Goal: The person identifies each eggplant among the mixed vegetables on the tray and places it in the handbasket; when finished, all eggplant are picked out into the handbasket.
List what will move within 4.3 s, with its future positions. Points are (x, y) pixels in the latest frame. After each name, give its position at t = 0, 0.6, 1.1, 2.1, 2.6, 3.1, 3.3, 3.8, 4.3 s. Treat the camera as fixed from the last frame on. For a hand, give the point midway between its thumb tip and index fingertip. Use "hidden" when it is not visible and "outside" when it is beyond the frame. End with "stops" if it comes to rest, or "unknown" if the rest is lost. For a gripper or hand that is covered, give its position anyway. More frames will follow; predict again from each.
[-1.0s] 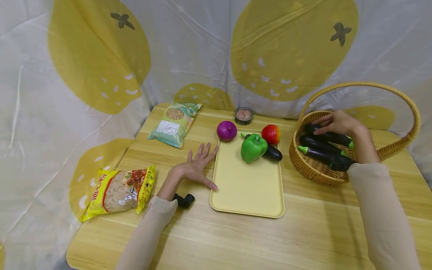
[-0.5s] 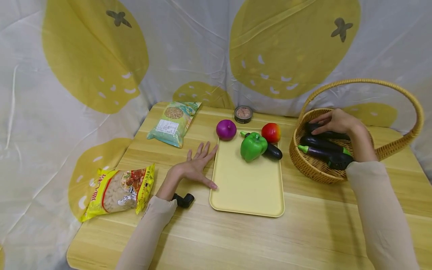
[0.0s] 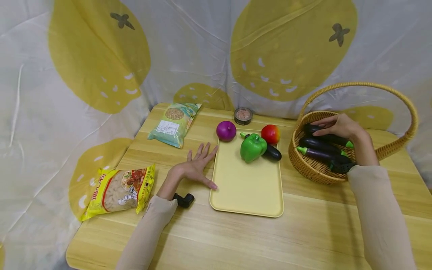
dark purple eggplant: (269, 151) (269, 151) (269, 151) (269, 151) (269, 149) (265, 143) (267, 141) (309, 128) (340, 134)
right hand: (308, 130) (309, 130) (309, 129) (262, 146) (263, 148) (266, 146) (270, 143) (313, 128) (348, 132)

